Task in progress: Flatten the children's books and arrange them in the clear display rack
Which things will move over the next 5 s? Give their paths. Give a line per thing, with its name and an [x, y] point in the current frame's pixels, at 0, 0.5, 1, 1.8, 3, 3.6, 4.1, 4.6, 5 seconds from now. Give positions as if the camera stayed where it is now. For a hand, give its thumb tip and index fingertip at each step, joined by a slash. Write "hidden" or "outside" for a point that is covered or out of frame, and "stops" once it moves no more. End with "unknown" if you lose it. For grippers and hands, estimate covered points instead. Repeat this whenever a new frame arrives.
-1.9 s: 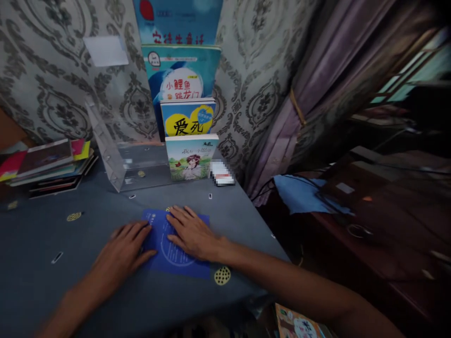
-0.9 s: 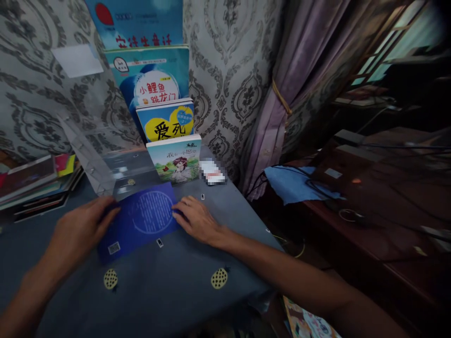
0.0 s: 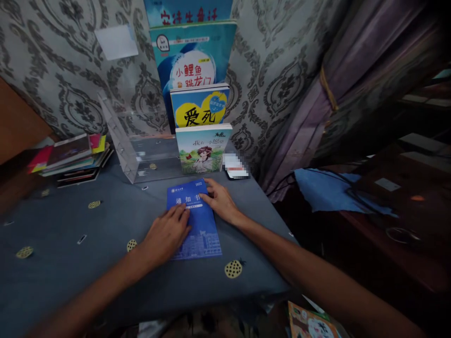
left hand: [189, 224]/[190, 212] [181, 203]/[180, 192] [176, 205]/[180, 193] [200, 203]/[200, 190] [155, 263]/[173, 249] [207, 267]/[221, 256] [201, 210]/[210, 203] [195, 195]/[203, 189] [194, 195]/[202, 189]
right hand: [199, 194]/[197, 181] [195, 193]/[191, 180] [171, 207]/[172, 188] [199, 200]/[195, 188] [198, 201]/[194, 188] [199, 200]/[195, 188] [210, 193]/[197, 182] [216, 196]/[200, 186] [227, 214]/[205, 206]

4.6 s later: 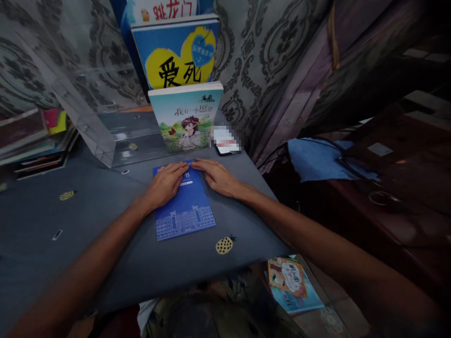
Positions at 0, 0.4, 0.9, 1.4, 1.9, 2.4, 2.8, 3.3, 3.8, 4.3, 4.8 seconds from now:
blue booklet with white title: [182, 199] [182, 198] [180, 200] [180, 200] [179, 201] [179, 198] [184, 198] [186, 196] [180, 169] [175, 157] [180, 155]
left hand: [182, 176]/[191, 168] [182, 176]/[190, 168] [182, 175]/[190, 169] [188, 240]/[206, 227] [168, 197]/[171, 182] [165, 177]/[159, 170] [167, 177]/[155, 169] [158, 165]/[151, 157] [168, 177]/[167, 173] [166, 168]/[167, 170] [164, 160]/[166, 160]
right hand: [206, 174]/[188, 165] [217, 193]/[194, 186] [231, 236]/[203, 232] [229, 235]/[203, 234] [227, 235]/[202, 234] [210, 227]/[197, 220] [190, 180]/[183, 171] [196, 174]/[195, 170] [205, 154]/[204, 154] [210, 152]/[204, 152] [214, 152]/[205, 152]

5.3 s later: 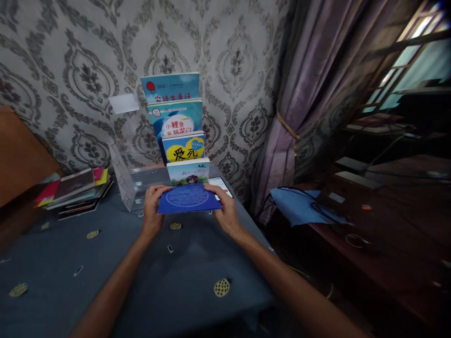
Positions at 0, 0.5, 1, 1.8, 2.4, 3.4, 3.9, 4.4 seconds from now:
blue booklet with white title: [188, 199] [190, 179] stops
left hand: [169, 194]/[172, 189] [170, 180]/[172, 180] [170, 180]/[170, 183] [173, 179]/[173, 181] [171, 180]/[172, 183] [173, 189]/[174, 191] [173, 184]/[171, 177] [172, 184]/[172, 179]
right hand: [210, 197]/[202, 188] [210, 180]/[203, 175] [209, 173]/[203, 170] [211, 171]/[207, 176] [209, 172]/[205, 176] [207, 179]/[205, 177] [208, 182]/[204, 176] [208, 185]/[204, 178]

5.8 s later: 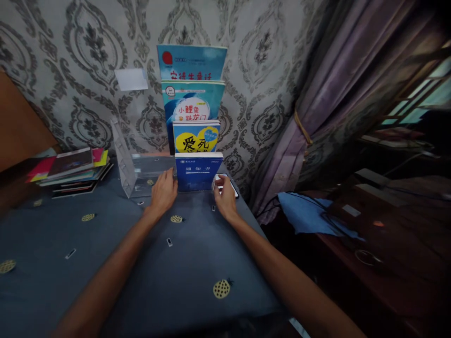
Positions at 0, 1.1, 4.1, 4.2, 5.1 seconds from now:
brown book with blue illustration: [72, 161] [72, 161] [66, 167] [67, 172] [91, 210]
left hand: [175, 180]/[174, 169] [172, 209]/[175, 210] [76, 185]/[82, 180] [77, 191]/[84, 187] [88, 192]/[88, 188]
right hand: [216, 185]/[216, 176] [195, 197]/[195, 203] unknown

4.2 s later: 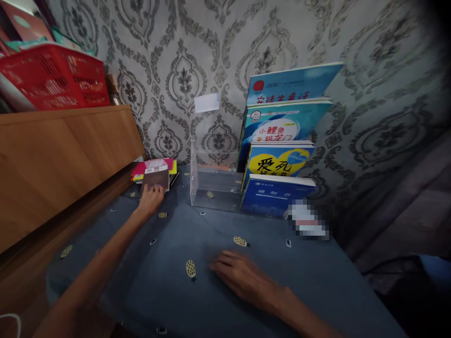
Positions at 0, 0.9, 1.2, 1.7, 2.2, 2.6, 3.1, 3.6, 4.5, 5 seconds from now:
brown book with blue illustration: [156, 178] [163, 210] [167, 217] [190, 235] [227, 249] [236, 253] [236, 253] [238, 254] [245, 262] [255, 280]
left hand: [159, 194]/[162, 190] [162, 195]/[162, 191] [164, 200]/[162, 196] [175, 216]/[167, 218] [198, 235]/[191, 239] [208, 233]/[207, 228] [217, 232]/[219, 225] [238, 240]/[239, 230] [276, 276]/[285, 271] outside/[309, 325]

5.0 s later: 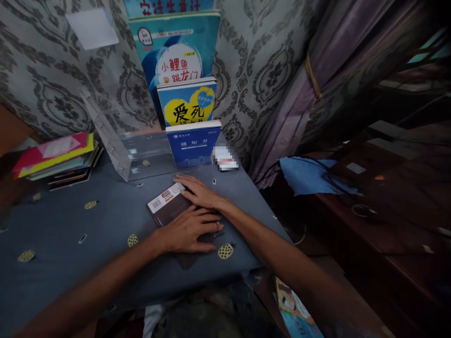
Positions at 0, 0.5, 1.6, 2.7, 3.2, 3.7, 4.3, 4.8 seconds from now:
brown book with blue illustration: [183, 223] [186, 208] stops
left hand: [215, 248]/[224, 230] [198, 237]/[218, 232] [175, 187]/[178, 181] [190, 182]/[193, 176] [190, 182]/[193, 175] [190, 183]/[197, 179] [191, 186]/[198, 181] [194, 195]/[201, 188]
right hand: [181, 191]/[172, 182] [189, 182]/[183, 177] [198, 174]/[191, 170] [197, 174]/[190, 168] [200, 181]/[190, 173] [201, 182]/[189, 176] [202, 186]/[191, 181] [205, 192]/[194, 186]

